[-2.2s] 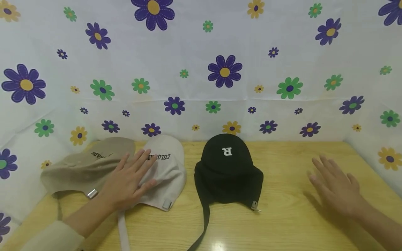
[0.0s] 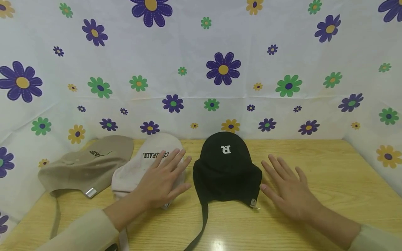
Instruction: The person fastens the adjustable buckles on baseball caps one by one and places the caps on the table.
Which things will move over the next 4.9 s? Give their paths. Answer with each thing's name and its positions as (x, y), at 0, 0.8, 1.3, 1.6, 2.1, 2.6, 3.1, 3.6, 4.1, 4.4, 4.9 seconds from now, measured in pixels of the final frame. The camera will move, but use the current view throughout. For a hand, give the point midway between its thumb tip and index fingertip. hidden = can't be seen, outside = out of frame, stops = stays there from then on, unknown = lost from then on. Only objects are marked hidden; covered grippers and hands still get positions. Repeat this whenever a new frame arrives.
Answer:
left hand: (185, 168) (196, 172) (198, 174) (197, 177) (200, 189) (202, 204) (201, 218) (202, 219) (200, 221) (203, 224) (209, 217)
right hand: (251, 171) (242, 176) (241, 181) (242, 184) (244, 195) (244, 198) (245, 201) (243, 203) (240, 196) stops

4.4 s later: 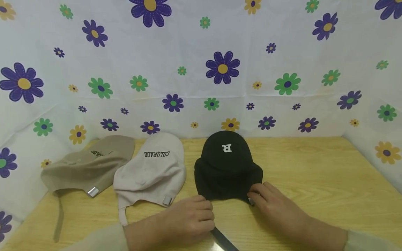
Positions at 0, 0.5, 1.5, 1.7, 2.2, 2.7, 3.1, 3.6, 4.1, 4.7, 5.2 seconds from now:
left hand: (204, 221) (209, 214) (206, 204) (207, 203) (205, 203) (206, 202) (207, 202) (211, 204) stops
right hand: (242, 195) (243, 194) (233, 195) (230, 195) (231, 195) (230, 196) (230, 196) stops

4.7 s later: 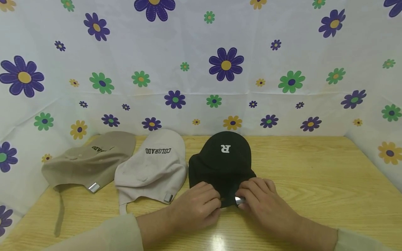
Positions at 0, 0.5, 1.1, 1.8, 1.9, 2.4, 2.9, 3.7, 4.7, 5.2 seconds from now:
left hand: (211, 202) (212, 202) (213, 202) (219, 203) stops

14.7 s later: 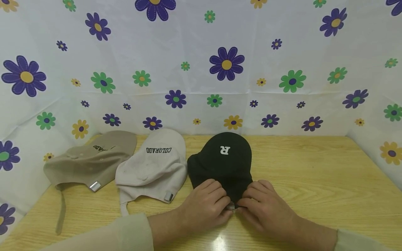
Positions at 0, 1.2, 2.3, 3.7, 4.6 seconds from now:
right hand: (229, 202) (227, 202) (231, 202) (231, 202) (239, 201)

